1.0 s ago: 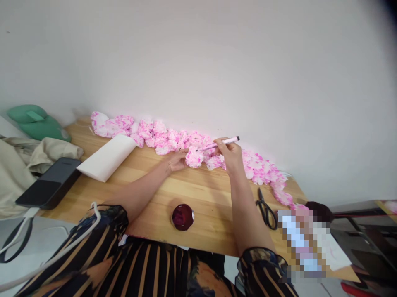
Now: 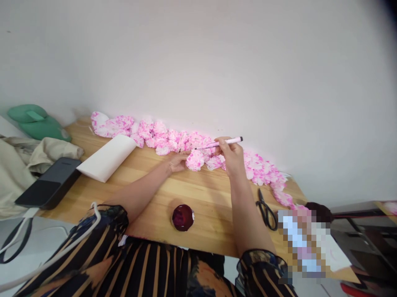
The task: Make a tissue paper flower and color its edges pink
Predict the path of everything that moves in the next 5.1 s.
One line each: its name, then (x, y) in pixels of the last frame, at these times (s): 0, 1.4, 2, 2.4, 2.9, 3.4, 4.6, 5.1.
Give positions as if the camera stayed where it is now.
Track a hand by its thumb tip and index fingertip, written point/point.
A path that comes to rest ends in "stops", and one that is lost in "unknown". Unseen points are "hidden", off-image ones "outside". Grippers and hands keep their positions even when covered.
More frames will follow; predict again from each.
pink marker pen: (221, 144) (226, 144) (224, 143) (226, 142) (220, 144) (224, 142) (196, 223) (196, 234)
pink-edged tissue flower: (195, 160) (191, 153) (191, 149) (193, 150) (194, 152) (194, 153) (194, 151) (196, 150)
left hand: (193, 159)/(194, 155) (189, 149)/(193, 145) (188, 149)/(192, 140) (190, 151)/(193, 143) (191, 153)/(193, 147) (191, 154)/(193, 147) (188, 150)/(190, 144) (191, 150)/(192, 141)
right hand: (219, 139)/(215, 142) (224, 139)/(219, 142) (225, 138)/(218, 142) (223, 140)/(219, 141) (219, 140)/(215, 142) (221, 139)/(217, 141) (188, 226)/(186, 217) (195, 228)/(189, 215)

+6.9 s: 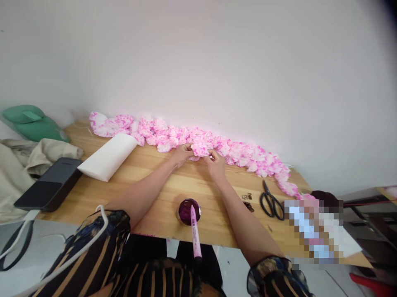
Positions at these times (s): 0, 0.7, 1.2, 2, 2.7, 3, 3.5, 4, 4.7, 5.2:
right hand: (205, 156)/(203, 154) (208, 154)/(205, 151) (239, 140)/(234, 139) (241, 144)/(233, 138) (237, 138)/(236, 135) (234, 140)/(235, 135) (235, 142)/(232, 138) (237, 142)/(234, 135) (235, 143)/(232, 137) (234, 144)/(230, 142)

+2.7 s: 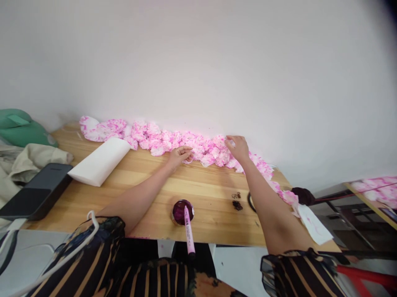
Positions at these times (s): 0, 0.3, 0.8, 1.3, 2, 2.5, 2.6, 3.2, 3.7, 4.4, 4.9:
right hand: (226, 141)/(225, 138) (223, 143)/(224, 138) (224, 145)/(221, 141) (226, 145)/(223, 139) (224, 145)/(221, 140) (223, 147)/(220, 145) (223, 147)/(220, 146) (225, 146)/(221, 141) (222, 144)/(220, 142) (223, 143)/(220, 144) (226, 145)/(225, 138)

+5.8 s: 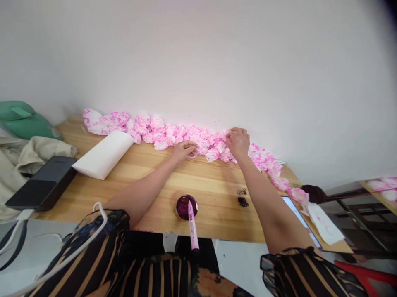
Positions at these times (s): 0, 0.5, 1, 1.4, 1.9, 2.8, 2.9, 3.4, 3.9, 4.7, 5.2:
white tissue roll: (104, 154) (104, 154) (104, 154) (104, 154) (104, 154) (104, 154) (104, 154) (104, 154) (104, 154) (104, 154) (118, 155)
left hand: (197, 147)/(196, 146) (192, 143)/(193, 145) (183, 140)/(187, 142) (176, 138)/(180, 139) (183, 141)/(186, 143) (192, 137)/(192, 140) (179, 128)/(182, 130) (161, 140)/(162, 132) (158, 142)/(158, 138) (145, 139)/(145, 127) (125, 161)/(122, 140)
right hand: (229, 137)/(227, 137) (225, 142)/(224, 138) (194, 165)/(198, 172) (194, 168)/(200, 176) (194, 167)/(203, 175) (195, 167)/(203, 175) (195, 168)/(203, 175) (194, 167)/(203, 175) (194, 167)/(203, 175) (194, 167)/(202, 175) (194, 167)/(200, 174)

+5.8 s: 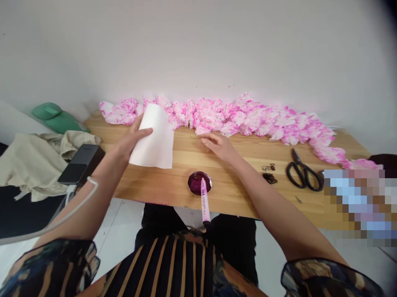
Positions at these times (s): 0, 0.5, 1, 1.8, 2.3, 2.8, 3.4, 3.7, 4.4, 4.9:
white tissue roll: (148, 135) (160, 134) (161, 134) (145, 142) (145, 142) (149, 141) (139, 140) (139, 140) (150, 136) (147, 133)
white tissue sheet: (165, 149) (186, 147) (196, 144) (185, 145) (186, 145) (189, 146) (184, 147) (188, 149) (188, 153) (204, 153)
black power bank: (81, 164) (81, 164) (81, 164) (81, 164) (91, 163) stops
left hand: (152, 129)/(150, 117) (157, 121)/(172, 124) (153, 116)/(171, 126) (126, 131)/(122, 123) (103, 156)/(96, 147) (147, 141)/(142, 128) (137, 135)/(143, 125) (136, 135)/(137, 129) (152, 145)/(153, 127) (152, 142)/(153, 126)
right hand: (201, 139)/(199, 139) (188, 128)/(186, 132) (192, 133)/(191, 134) (198, 138)/(197, 137) (196, 134)/(197, 138) (199, 142)/(198, 139) (198, 144)/(199, 137) (192, 141)/(193, 133) (174, 145)/(175, 145) (189, 144)/(188, 147)

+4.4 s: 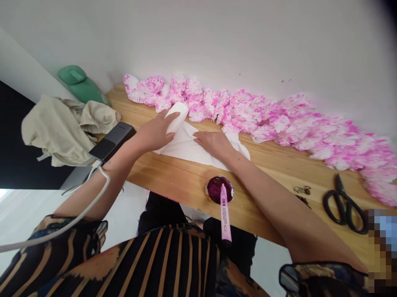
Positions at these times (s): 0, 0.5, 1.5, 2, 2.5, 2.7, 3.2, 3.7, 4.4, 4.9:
white tissue roll: (172, 124) (170, 120) (152, 120) stops
white tissue sheet: (205, 148) (222, 151) (221, 152) (225, 152) (223, 154) (225, 155) stops
right hand: (197, 138)/(196, 138) (213, 142)/(210, 144) unknown

